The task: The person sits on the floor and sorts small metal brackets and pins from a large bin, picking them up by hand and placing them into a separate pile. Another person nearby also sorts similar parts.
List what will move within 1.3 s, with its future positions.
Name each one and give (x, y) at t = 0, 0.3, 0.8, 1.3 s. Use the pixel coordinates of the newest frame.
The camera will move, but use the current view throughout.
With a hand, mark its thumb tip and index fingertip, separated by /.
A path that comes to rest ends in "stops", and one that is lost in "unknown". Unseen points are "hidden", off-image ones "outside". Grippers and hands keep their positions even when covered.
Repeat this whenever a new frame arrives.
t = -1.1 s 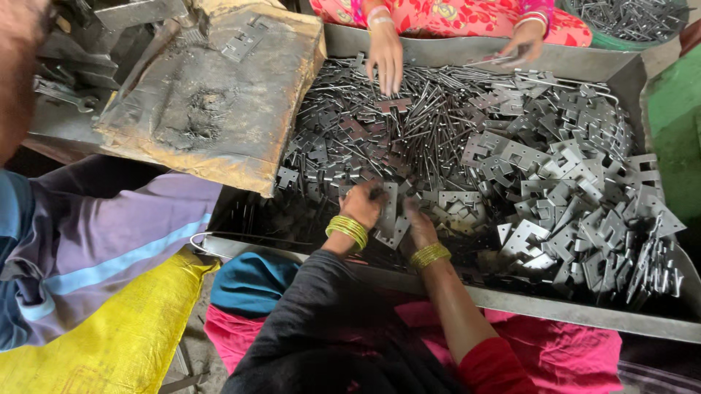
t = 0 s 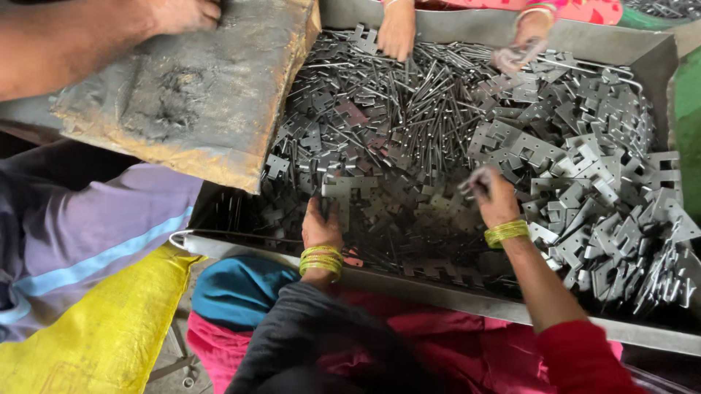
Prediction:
flat metal hinge bracket: (336, 197) (338, 193) (325, 183) (280, 127)
left hand: (334, 202)/(319, 193) (335, 199)/(321, 191) (328, 194)/(318, 189) (285, 146)/(265, 137)
right hand: (465, 187)/(465, 179) (451, 195)/(452, 191) (400, 185)/(400, 191) (370, 195)/(365, 190)

